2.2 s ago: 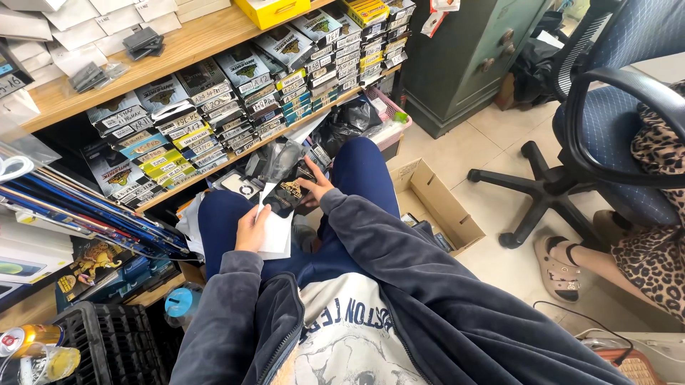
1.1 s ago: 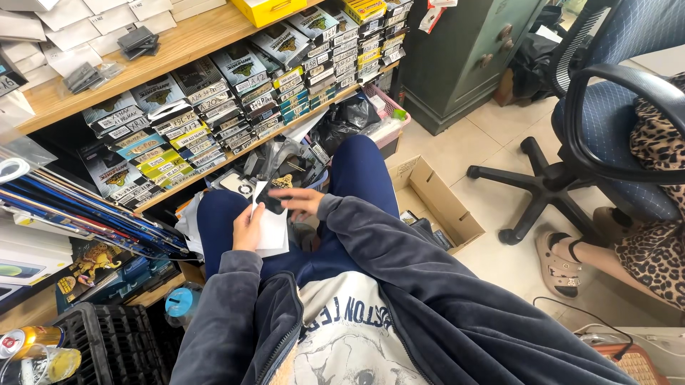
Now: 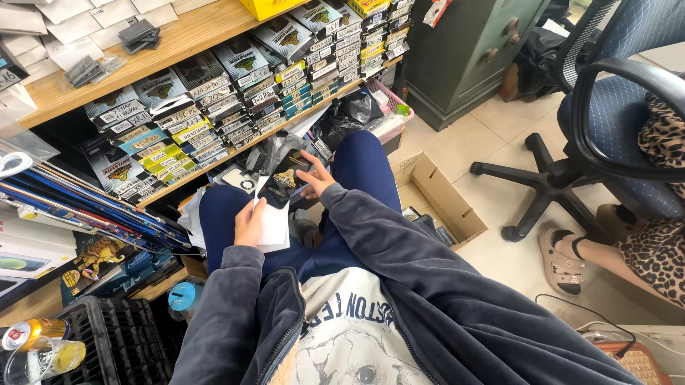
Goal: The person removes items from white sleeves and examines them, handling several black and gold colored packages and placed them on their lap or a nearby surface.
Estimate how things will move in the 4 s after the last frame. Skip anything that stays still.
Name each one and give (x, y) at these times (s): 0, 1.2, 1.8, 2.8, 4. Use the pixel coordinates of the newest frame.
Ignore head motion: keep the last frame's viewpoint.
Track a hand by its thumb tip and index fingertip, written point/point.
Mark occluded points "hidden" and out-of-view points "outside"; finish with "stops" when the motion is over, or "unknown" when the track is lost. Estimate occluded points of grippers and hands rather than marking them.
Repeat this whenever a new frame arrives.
stack of white sleeves: (273, 227) (290, 219) (296, 220) (295, 218) (288, 224)
black and gold screen protector: (286, 179) (300, 175) (306, 171) (309, 153) (294, 170)
single white sleeve: (260, 192) (265, 192) (273, 191) (291, 212) (288, 215)
left hand: (266, 200)/(265, 199) (279, 193)/(280, 193) (282, 196)/(287, 198) (285, 196)/(289, 198) (288, 195)/(286, 197)
right hand: (296, 171)/(300, 152) (305, 169)/(305, 157) (311, 170)/(317, 165) (314, 155)/(314, 154) (296, 179)/(298, 162)

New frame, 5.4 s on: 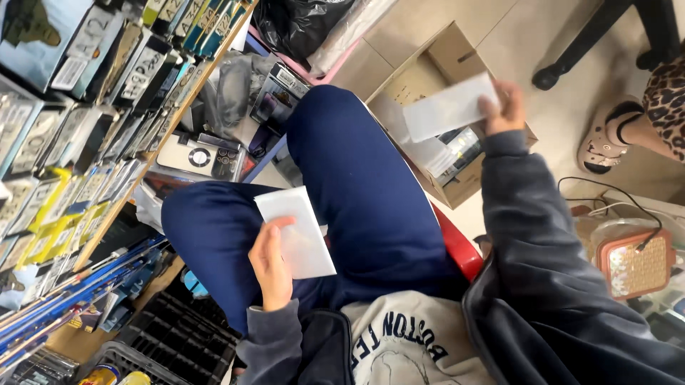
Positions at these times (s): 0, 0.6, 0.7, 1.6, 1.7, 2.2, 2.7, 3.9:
stack of white sleeves: (299, 233) (301, 245) (298, 255) (296, 252) (286, 268) (288, 278) (292, 285) (298, 284)
single white sleeve: (449, 107) (396, 124) (394, 124) (416, 165) (420, 172) (443, 215) (443, 215) hidden
left hand: (272, 228)/(295, 224) (277, 241)/(296, 238) (273, 252)/(292, 246) (278, 251)/(266, 238) (276, 249)/(263, 236) (264, 270)/(259, 251) (268, 289)/(241, 264) (287, 282)/(288, 266)
right hand: (481, 100)/(491, 85) (405, 146)/(410, 139) (405, 148)/(406, 143) (264, 232)/(258, 216) (261, 253)/(253, 236) (277, 256)/(272, 233) (288, 240)/(281, 229) (295, 188)/(299, 186)

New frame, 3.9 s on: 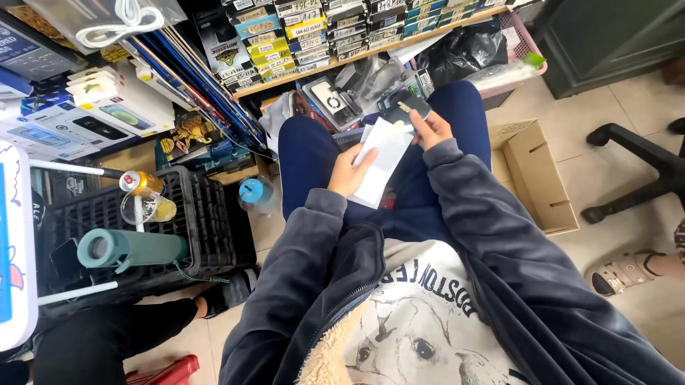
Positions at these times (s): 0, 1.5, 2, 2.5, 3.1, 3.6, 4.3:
black and gold screen protector: (405, 112) (395, 127) (392, 123) (383, 120) (385, 119) (394, 123) (394, 129)
left hand: (379, 148)/(377, 152) (372, 140)/(376, 152) (367, 137)/(372, 150) (363, 135)/(369, 144) (364, 135)/(370, 144) (368, 137)/(374, 149) (369, 140)/(374, 152)
right hand: (412, 111)/(412, 116) (402, 121)/(412, 95) (403, 121)/(410, 95) (398, 123)/(403, 95) (400, 121)/(403, 98) (386, 138)/(382, 115) (395, 126)/(401, 98)

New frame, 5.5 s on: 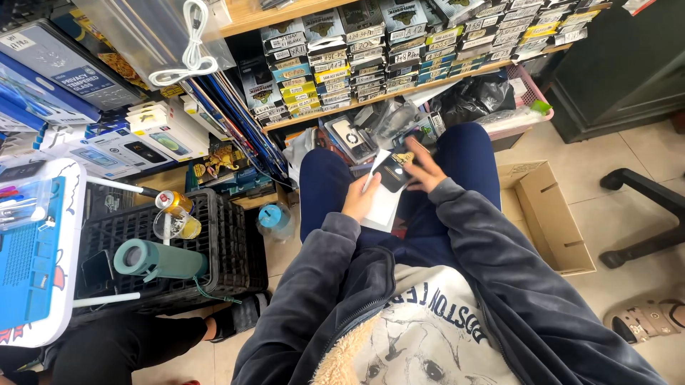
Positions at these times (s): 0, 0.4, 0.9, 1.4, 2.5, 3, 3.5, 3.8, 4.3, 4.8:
black and gold screen protector: (401, 165) (404, 161) (393, 156) (392, 151) (406, 162) (402, 162) (403, 163) (397, 155) (391, 153) (398, 157)
left hand: (383, 173)/(386, 182) (383, 172)/(385, 175) (375, 168)/(376, 171) (372, 169)/(375, 175) (380, 174)/(385, 181) (382, 173)/(386, 184) (381, 171)/(385, 181) (374, 171)/(379, 175) (371, 171)/(374, 176) (377, 172)/(380, 175)
right hand: (404, 166)/(409, 142) (413, 157)/(422, 133) (404, 164)/(404, 144) (396, 178)/(388, 170) (389, 186)/(381, 167) (397, 171)/(399, 149) (411, 158)/(423, 133) (392, 183)/(384, 171) (389, 192)/(378, 179) (405, 165)/(409, 140)

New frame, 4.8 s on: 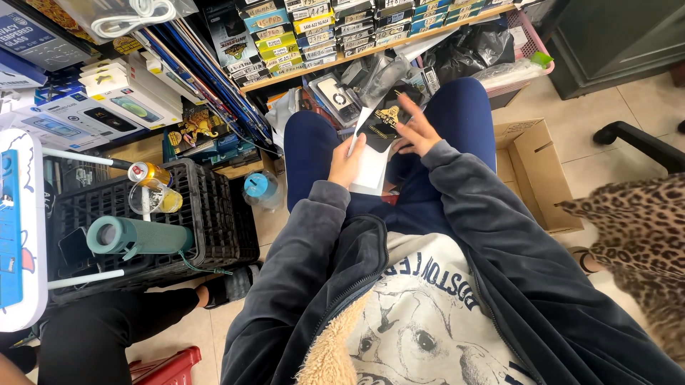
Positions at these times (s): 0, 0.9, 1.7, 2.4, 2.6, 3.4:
black and gold screen protector: (389, 118) (390, 123) (397, 121) (424, 93) (419, 95) (390, 116)
left hand: (366, 135)/(369, 138) (369, 137)/(375, 140) (375, 133)/(384, 140) (377, 141)/(380, 143) stops
right hand: (397, 126)/(401, 98) (393, 128)/(397, 104) (400, 117)/(399, 115) (428, 100)/(429, 93) (420, 104)/(420, 97) (404, 119)/(403, 111)

